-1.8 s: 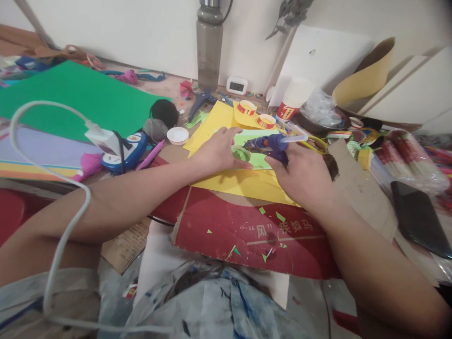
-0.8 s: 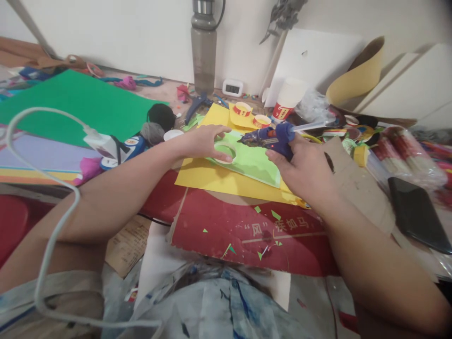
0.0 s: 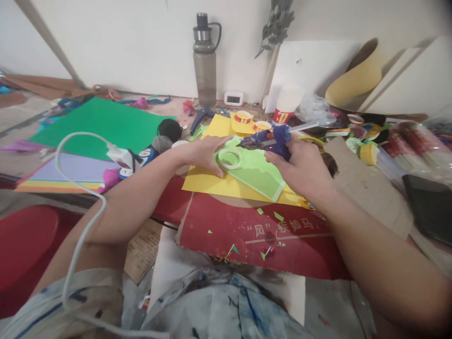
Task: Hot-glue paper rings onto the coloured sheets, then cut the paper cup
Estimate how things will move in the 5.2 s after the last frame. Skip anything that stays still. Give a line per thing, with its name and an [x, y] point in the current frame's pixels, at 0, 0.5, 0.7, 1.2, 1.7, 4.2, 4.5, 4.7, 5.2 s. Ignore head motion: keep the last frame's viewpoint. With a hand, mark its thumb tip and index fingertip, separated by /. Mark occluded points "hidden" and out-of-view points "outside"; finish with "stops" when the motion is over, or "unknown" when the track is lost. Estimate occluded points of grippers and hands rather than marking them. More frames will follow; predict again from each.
blue hot glue gun: [273, 139] [266, 147] [271, 141] [274, 141] [308, 115] [311, 113] [305, 118] [301, 120] [293, 125]
light green sheet with paper ring: [250, 169] [251, 172] [252, 172] [254, 171] [246, 137] [226, 157] stops
left hand: [221, 175]/[234, 137] [226, 152]/[224, 142] [223, 149]/[222, 144] [233, 150]/[226, 150] [229, 122]/[214, 126] [248, 175]/[246, 145] [248, 177]/[245, 146] [247, 177]/[245, 144] [245, 174]/[243, 144]
right hand: [266, 154]/[268, 149] [262, 158]/[264, 155] [263, 155]/[266, 158] [262, 146]/[269, 150] [295, 121]/[297, 132] [287, 128]/[291, 134] unknown

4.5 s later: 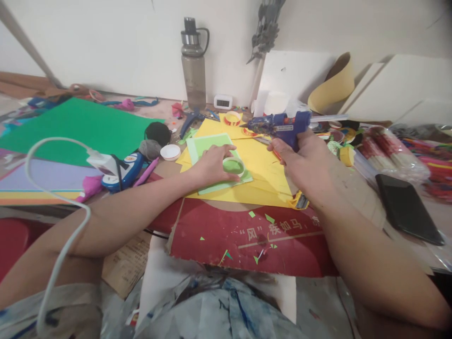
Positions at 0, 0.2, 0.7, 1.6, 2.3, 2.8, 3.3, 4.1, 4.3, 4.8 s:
blue hot glue gun: [291, 124] [288, 126] [280, 130] [283, 128] [267, 140] [266, 142] [260, 150] stops
left hand: [240, 181]/[236, 150] [238, 180]/[235, 148] [237, 178]/[234, 147] [206, 123]/[198, 130] [214, 137]/[211, 143] [224, 144]/[211, 147] [232, 175]/[234, 145] stops

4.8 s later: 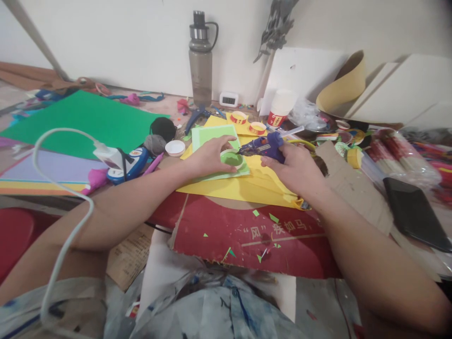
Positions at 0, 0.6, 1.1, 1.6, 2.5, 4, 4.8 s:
blue hot glue gun: [267, 146] [264, 148] [260, 152] [259, 153] [275, 136] [371, 151] [350, 181]
right hand: [262, 159]/[264, 157] [259, 160]/[262, 159] [258, 162]/[261, 160] [257, 162]/[259, 157] [267, 148]/[267, 151] [357, 161]/[369, 150] [347, 188]/[366, 176]

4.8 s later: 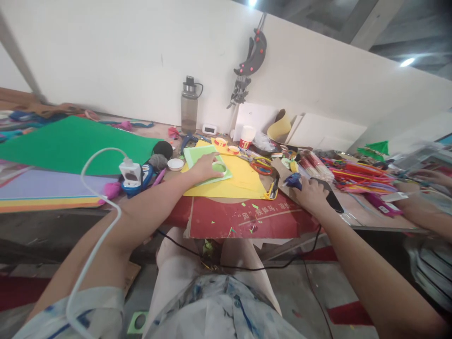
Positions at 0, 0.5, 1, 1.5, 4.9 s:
light green sheet with paper ring: [206, 163] [210, 160] [223, 162] [221, 157] [222, 174]
left hand: [223, 176]/[219, 154] [223, 175]/[222, 149] [225, 160]/[220, 139] [204, 139]/[206, 143] [205, 158]/[203, 148]
right hand: [294, 186]/[302, 178] [234, 162]/[236, 157] [229, 159]/[230, 162] unknown

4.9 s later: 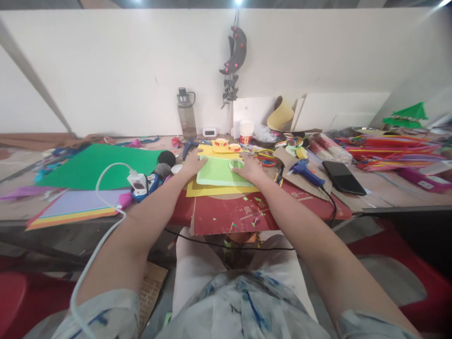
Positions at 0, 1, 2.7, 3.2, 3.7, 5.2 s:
left hand: [207, 160]/[204, 151] [206, 149]/[201, 156] [215, 160]/[214, 163] [215, 162]/[217, 165] [215, 163]/[217, 165] [197, 139]/[193, 152]
right hand: [233, 169]/[240, 156] [241, 157]/[242, 152] [245, 126]/[244, 123] unknown

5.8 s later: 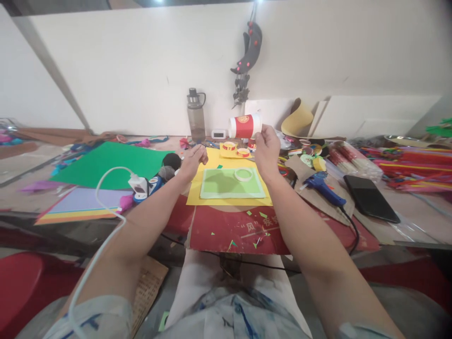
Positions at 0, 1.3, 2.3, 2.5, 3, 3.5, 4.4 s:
red and white paper cup: [245, 126] [215, 149] [191, 137] [183, 127] [194, 136] [205, 142] [210, 147]
left hand: [208, 144]/[201, 157] [215, 148]/[214, 146] [181, 128]/[196, 136] [176, 125]/[187, 129] [199, 136]/[199, 139] [202, 136]/[209, 145] [204, 140]/[211, 148]
right hand: [258, 136]/[250, 128] [223, 155]/[223, 156] [239, 148]/[237, 146] [238, 151]/[234, 150] [234, 156]/[231, 155] [234, 159]/[229, 158] [267, 164]/[268, 160]

